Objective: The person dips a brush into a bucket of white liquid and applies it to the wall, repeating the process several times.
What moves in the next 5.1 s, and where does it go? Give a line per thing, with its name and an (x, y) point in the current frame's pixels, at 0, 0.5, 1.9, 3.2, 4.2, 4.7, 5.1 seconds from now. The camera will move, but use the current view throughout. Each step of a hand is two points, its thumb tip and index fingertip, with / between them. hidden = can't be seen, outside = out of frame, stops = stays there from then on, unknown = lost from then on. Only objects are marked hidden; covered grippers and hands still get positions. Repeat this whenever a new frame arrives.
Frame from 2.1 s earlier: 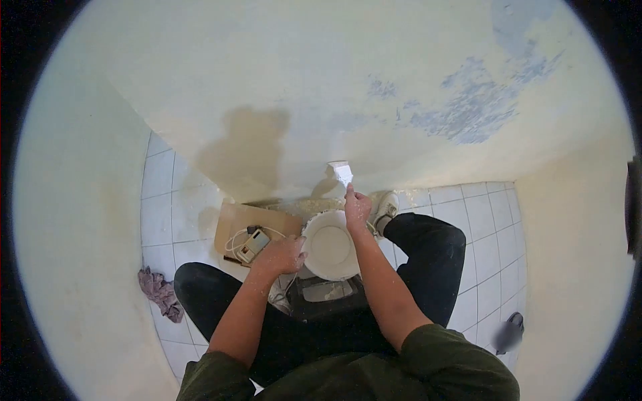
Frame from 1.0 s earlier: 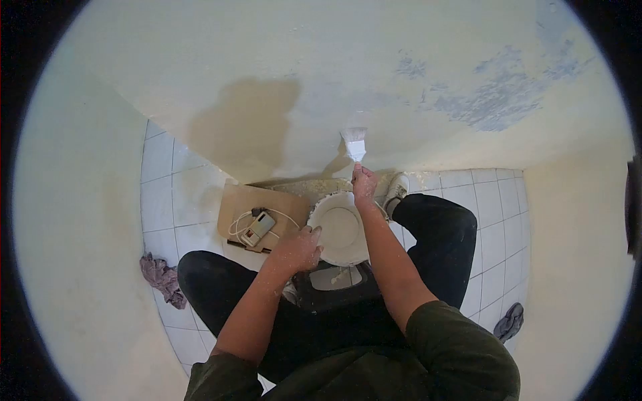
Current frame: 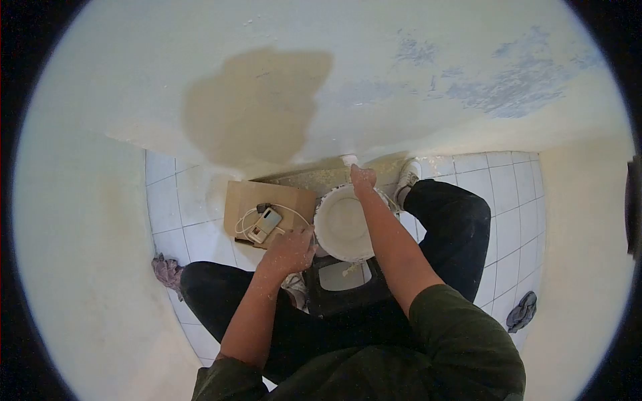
white paint brush: (352, 163) (369, 144) (356, 224) (350, 225) (352, 239) (351, 221) (322, 189)
left hand: (314, 247)/(308, 235) (318, 253)/(314, 228) (321, 249)/(318, 232) (315, 253)/(312, 235) (296, 275)/(290, 256) (293, 266)/(286, 244) (295, 265)/(287, 240)
right hand: (350, 171)/(353, 173) (380, 151)/(376, 166) (358, 228)/(361, 230) (352, 235)/(353, 241) (360, 245)/(358, 248) (359, 241)/(359, 243) (330, 210)/(329, 212)

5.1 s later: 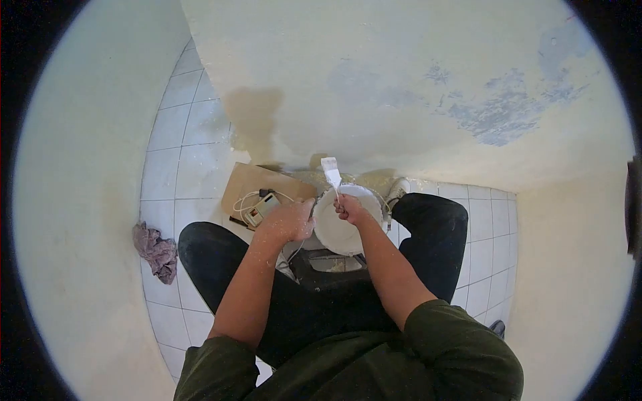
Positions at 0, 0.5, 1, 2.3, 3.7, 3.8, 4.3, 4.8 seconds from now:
white paint brush: (332, 177) (323, 170) (319, 177) (320, 176) (333, 178) (337, 173) (338, 162) (322, 167)
left hand: (315, 220)/(308, 201) (313, 212)/(306, 199) (313, 204)/(305, 195) (315, 208)/(308, 197) (325, 205)/(319, 198) (324, 206)/(318, 199) (325, 207)/(320, 196) (319, 206)/(312, 195)
right hand: (335, 197)/(334, 199) (322, 186)/(320, 187) (318, 181)/(317, 183) (315, 197)/(315, 197) (327, 179)/(328, 181) (329, 177)/(328, 179) (340, 180)/(335, 180) (323, 182)/(319, 181)

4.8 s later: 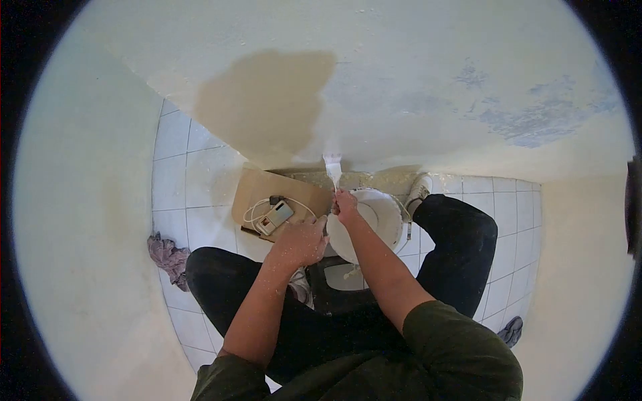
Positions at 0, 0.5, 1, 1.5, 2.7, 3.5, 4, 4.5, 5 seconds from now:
white paint brush: (334, 173) (327, 175) (310, 170) (294, 166) (307, 160) (314, 179) (309, 168) (309, 166) (320, 187)
left hand: (327, 238)/(320, 223) (324, 233)/(317, 220) (324, 239)/(317, 223) (317, 236)/(310, 216) (316, 239)/(311, 215) (313, 234)/(306, 218) (318, 236)/(312, 218) (320, 233)/(312, 216) (315, 231)/(309, 212)
right hand: (336, 190)/(332, 189) (326, 183)/(324, 186) (315, 192)/(310, 192) (300, 185)/(299, 186) (308, 184)/(304, 186) (311, 189)/(311, 193) (314, 190)/(310, 197) (314, 185)/(310, 187) (315, 187)/(312, 190)

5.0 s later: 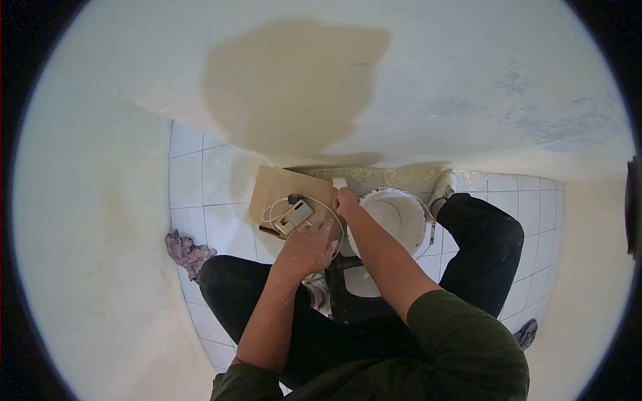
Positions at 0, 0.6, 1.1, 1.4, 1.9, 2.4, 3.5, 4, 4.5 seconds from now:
white paint brush: (340, 185) (326, 169) (333, 171) (336, 177) (339, 172) (388, 213) (383, 229) (378, 231) (387, 237)
left hand: (333, 243)/(327, 222) (336, 250)/(331, 229) (331, 246)/(325, 226) (332, 244)/(324, 225) (332, 244)/(325, 226) (338, 247)/(331, 224) (361, 252)/(361, 238) stops
right hand: (335, 185)/(332, 188) (331, 194)/(323, 193) (334, 188)/(329, 193) (334, 188)/(330, 190) (344, 185)/(338, 187) (415, 224)/(408, 224) (387, 235)/(390, 234) (382, 236)/(387, 234) (390, 252)/(393, 254)

